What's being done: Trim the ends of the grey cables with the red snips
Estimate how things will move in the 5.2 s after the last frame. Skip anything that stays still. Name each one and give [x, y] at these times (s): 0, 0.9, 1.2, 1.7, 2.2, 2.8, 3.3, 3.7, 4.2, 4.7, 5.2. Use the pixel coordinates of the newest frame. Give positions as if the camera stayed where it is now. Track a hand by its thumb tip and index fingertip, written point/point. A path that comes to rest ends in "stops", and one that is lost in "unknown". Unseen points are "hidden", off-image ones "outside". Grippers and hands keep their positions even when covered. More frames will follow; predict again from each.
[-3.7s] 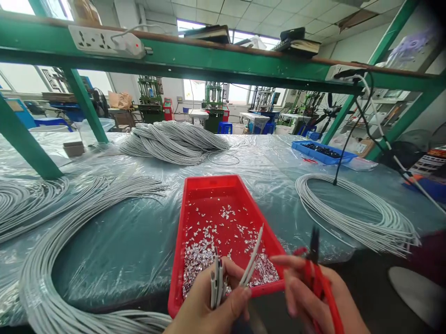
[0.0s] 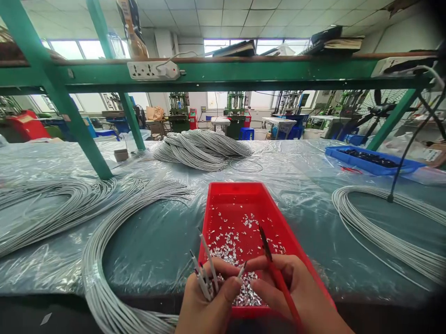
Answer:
red-handled snips: [274, 270] [287, 281] [281, 275] [285, 272] [293, 289] [291, 287] [288, 283] [286, 284] [295, 294] [297, 300] [280, 302]
bunch of grey cables: [208, 280] [227, 291] [224, 276] [224, 276] [237, 293] [236, 286] [229, 284] [229, 286] [229, 287] [215, 276] [215, 278]
left hand: [241, 274]/[235, 280] [256, 284]/[258, 293] [256, 277]/[255, 288] [259, 274]/[250, 279] [265, 298]/[272, 309] [266, 289]/[262, 303] [261, 276]/[254, 287] [261, 277]/[254, 287] [258, 277]/[252, 286] [239, 269]/[248, 276] [246, 278]/[243, 284]
right hand: [251, 277]/[250, 268] [266, 291]/[288, 293] [262, 285]/[274, 283] [252, 279]/[262, 280] [291, 325]/[309, 323] [276, 312]/[291, 305] [254, 291]/[265, 289] [269, 293]/[296, 304] [257, 297]/[268, 299] outside/[285, 268] outside/[267, 288]

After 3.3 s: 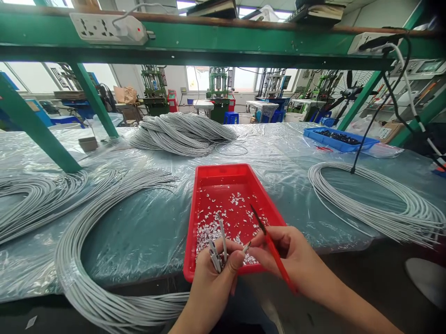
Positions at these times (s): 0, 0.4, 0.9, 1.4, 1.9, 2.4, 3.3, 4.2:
red-handled snips: [272, 247] [270, 249] [278, 255] [278, 260] [264, 264] [273, 245] [265, 250] [273, 265]
bunch of grey cables: [218, 257] [218, 258] [218, 259] [204, 252] [205, 254] [209, 257] [213, 257] [213, 255]
left hand: [247, 245]/[242, 256] [247, 246]/[242, 255] [245, 247]/[240, 255] [227, 242]/[235, 247] [234, 248]/[232, 255] [235, 252]/[234, 261] [245, 254]/[243, 261] [243, 244]/[240, 246]
right hand: [241, 258]/[252, 256] [255, 258]/[278, 263] [244, 264]/[255, 264] [284, 293]/[269, 236] [269, 298]/[253, 255] [242, 254]/[243, 251] [248, 259]/[266, 257] [286, 297]/[259, 263]

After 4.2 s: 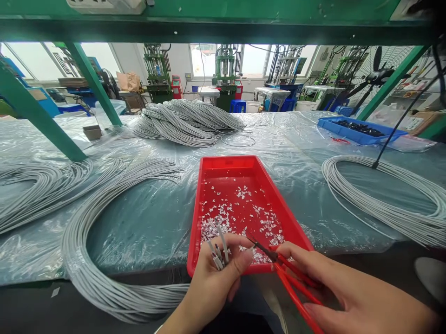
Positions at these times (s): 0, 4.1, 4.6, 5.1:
red-handled snips: [284, 267] hidden hidden [259, 259]
bunch of grey cables: [220, 255] hidden hidden [190, 257]

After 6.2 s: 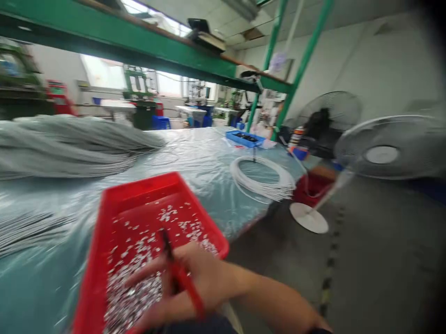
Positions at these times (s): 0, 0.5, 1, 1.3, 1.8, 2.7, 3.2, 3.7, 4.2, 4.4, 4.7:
red-handled snips: [180, 275] [183, 271] [187, 267] [205, 240] [199, 233] [193, 268] [198, 235] [205, 272] [183, 314] [186, 309] [182, 312]
bunch of grey cables: hidden hidden hidden [99, 323] outside [111, 316] outside outside outside outside outside

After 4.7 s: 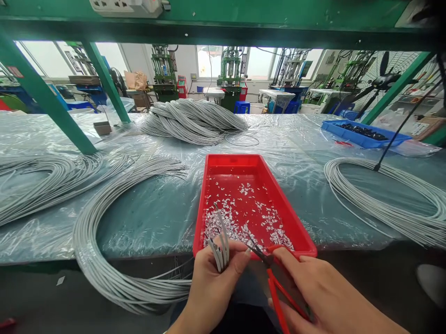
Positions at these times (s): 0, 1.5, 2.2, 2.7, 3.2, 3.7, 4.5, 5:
red-handled snips: [274, 276] [305, 259] [299, 254] [289, 259] [307, 250] [276, 267] [276, 269] [278, 273]
bunch of grey cables: [221, 255] [223, 252] [223, 250] [232, 260] [227, 248] stops
left hand: [250, 251]/[250, 253] [255, 252]/[253, 256] [256, 245]/[250, 254] [247, 246]/[252, 254] [255, 241]/[251, 249] [251, 246]/[250, 256] stops
right hand: [294, 293]/[283, 284] [258, 246]/[265, 254] [258, 243]/[256, 245] [261, 244]/[259, 252] [267, 239]/[261, 239] [282, 287]/[280, 257] [264, 271]/[263, 241] [285, 287]/[266, 278]

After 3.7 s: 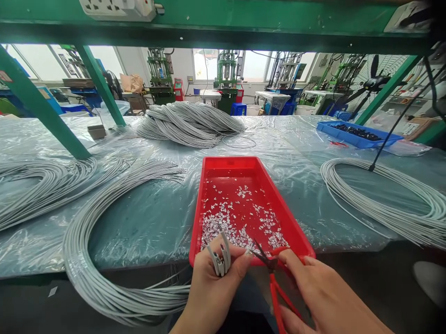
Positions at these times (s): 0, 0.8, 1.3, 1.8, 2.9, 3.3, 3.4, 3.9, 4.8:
red-handled snips: [275, 276] [274, 277] [276, 283] [274, 281] [305, 275] [310, 276] [308, 276] [297, 274] [306, 275]
bunch of grey cables: [221, 261] [222, 261] [223, 260] [219, 260] [221, 266] [215, 273] [215, 272] [217, 261] [221, 261]
left hand: [248, 255]/[248, 265] [253, 255]/[256, 264] [252, 256]/[247, 266] [249, 256]/[246, 266] [252, 260]/[254, 262] [249, 265]/[255, 265] [246, 264]/[253, 261] [246, 256]/[247, 263] [247, 252]/[250, 259]
right hand: [281, 298]/[279, 265] [262, 280]/[261, 247] [284, 300]/[265, 287] [279, 297]/[273, 284] [253, 258]/[258, 261] [256, 255]/[262, 266] [254, 255]/[260, 266] [258, 253]/[256, 250] [270, 254]/[267, 258]

